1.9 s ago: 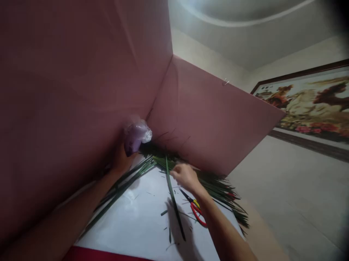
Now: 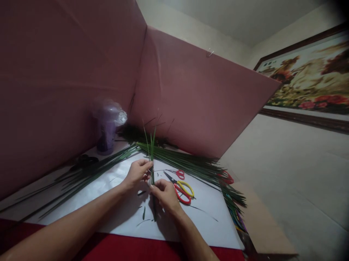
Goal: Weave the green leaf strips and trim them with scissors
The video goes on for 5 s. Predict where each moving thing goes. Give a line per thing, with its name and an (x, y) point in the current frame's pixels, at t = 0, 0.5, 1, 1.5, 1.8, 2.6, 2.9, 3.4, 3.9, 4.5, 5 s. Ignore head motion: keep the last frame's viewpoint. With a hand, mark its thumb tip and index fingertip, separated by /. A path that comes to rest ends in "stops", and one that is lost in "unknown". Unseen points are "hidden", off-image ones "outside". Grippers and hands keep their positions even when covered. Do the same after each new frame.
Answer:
long green leaf strip: (152, 171) (170, 171) (171, 169) (174, 168) (173, 169) (171, 169) (170, 169) (167, 172) (170, 177) stops
left hand: (155, 161)/(151, 167) (166, 180)/(163, 186) (167, 186)/(164, 190) (168, 184)/(162, 188) (169, 185)/(164, 189) (165, 183)/(167, 178) (163, 184)/(168, 181) (167, 181)/(165, 183) (164, 180)/(161, 188) (167, 183)/(164, 188) (164, 180)/(160, 183)
right hand: (150, 184)/(152, 189) (167, 176)/(167, 179) (169, 175)/(166, 178) (168, 174)/(167, 180) (170, 175)/(169, 181) (166, 178)/(166, 182) (165, 180)/(165, 181) (168, 180)/(169, 183) (166, 178)/(169, 177) (166, 175)/(168, 180) (168, 175)/(169, 179)

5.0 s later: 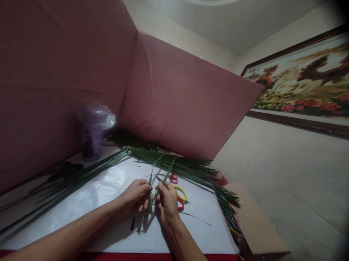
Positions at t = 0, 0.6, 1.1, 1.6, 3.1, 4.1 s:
long green leaf strip: (163, 182) (165, 182) (164, 185) (161, 186) (154, 188) (155, 188)
left hand: (155, 187)/(151, 190) (158, 195)/(155, 201) (157, 203)/(159, 206) (157, 197)/(155, 203) (154, 194)/(151, 195) (152, 200)/(152, 201)
right hand: (160, 181)/(160, 185) (164, 178)/(165, 181) (168, 177)/(167, 181) (166, 178)/(163, 179) (160, 189)/(153, 186) (159, 188)/(151, 185)

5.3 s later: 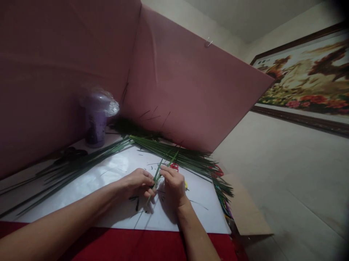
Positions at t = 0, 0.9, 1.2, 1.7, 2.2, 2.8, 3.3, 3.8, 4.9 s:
long green leaf strip: (158, 176) (159, 175) (159, 172) (160, 165) (163, 168) (163, 169) (163, 169) (163, 171) (164, 174)
left hand: (155, 185)/(152, 185) (160, 182)/(155, 184) (159, 179)/(155, 180) (159, 175)/(157, 176) (160, 179)/(159, 181) (157, 180)/(159, 183) (157, 180)/(159, 183) (157, 182)/(159, 185) (158, 184)/(160, 187)
right hand: (165, 175)/(157, 173) (162, 176)/(156, 173) (167, 173)/(162, 168) (159, 169)/(158, 175) (167, 166)/(166, 162) (169, 167)/(167, 164) (173, 165)/(167, 164) (172, 165)/(170, 164) (176, 162)/(173, 168)

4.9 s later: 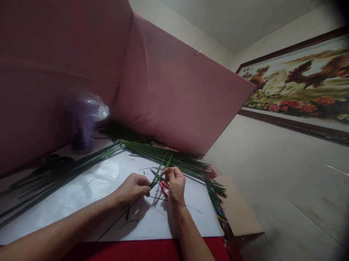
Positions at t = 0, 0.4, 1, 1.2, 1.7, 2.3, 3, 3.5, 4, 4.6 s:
long green leaf strip: (156, 179) (158, 180) (156, 179) (156, 177) (154, 170) (150, 166) (143, 162) (151, 167) (155, 168) (155, 175)
thin green leaf rib: hidden hidden hidden hidden hidden hidden (124, 205) (140, 185) (134, 203) (137, 214)
left hand: (150, 190)/(152, 193) (151, 191)/(153, 194) (153, 187)/(149, 190) (153, 186)/(148, 189) (150, 181)/(147, 183) (148, 175)/(144, 178) (143, 170)/(141, 172) (148, 176)/(147, 177) (151, 180)/(150, 184) (152, 185)/(153, 192)
right hand: (169, 167)/(166, 173) (170, 167)/(168, 174) (169, 168)/(165, 173) (167, 170)/(163, 176) (157, 179)/(154, 183) (160, 182)/(157, 188) outside (150, 187)/(149, 192) (151, 175)/(152, 177) (154, 178)/(156, 181)

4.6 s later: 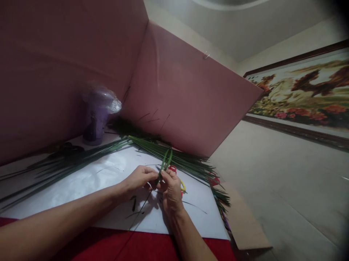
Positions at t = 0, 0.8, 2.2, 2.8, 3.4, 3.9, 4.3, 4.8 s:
thin green leaf rib: (145, 204) (139, 206) (151, 206) (149, 204) (143, 203) (145, 206) (156, 193) (156, 197)
right hand: (162, 170)/(163, 174) (161, 170)/(162, 176) (161, 169)/(161, 176) (162, 170)/(162, 172) (163, 169)/(164, 174) (163, 170)/(164, 174) (166, 169)/(167, 176) (168, 168)/(168, 176)

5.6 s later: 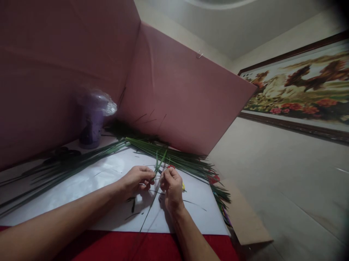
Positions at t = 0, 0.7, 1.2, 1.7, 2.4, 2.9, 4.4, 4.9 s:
long green leaf strip: (158, 167) (154, 159) (156, 159) (158, 173) stops
thin green leaf rib: (155, 197) (155, 197) (153, 194) (159, 199) (161, 201) (163, 201) (167, 173) (133, 124)
left hand: (159, 173)/(154, 177) (150, 166)/(146, 160) (151, 163)/(149, 167) (157, 173)/(156, 178) (154, 166)/(154, 171) (146, 156)/(143, 160) (164, 189)/(166, 187) (117, 131)/(117, 133)
right hand: (166, 169)/(166, 176) (164, 171)/(164, 178) (163, 171)/(164, 179) (169, 168)/(168, 174) (166, 170)/(167, 177) (163, 175)/(164, 182) (167, 170)/(166, 175) (168, 170)/(165, 178)

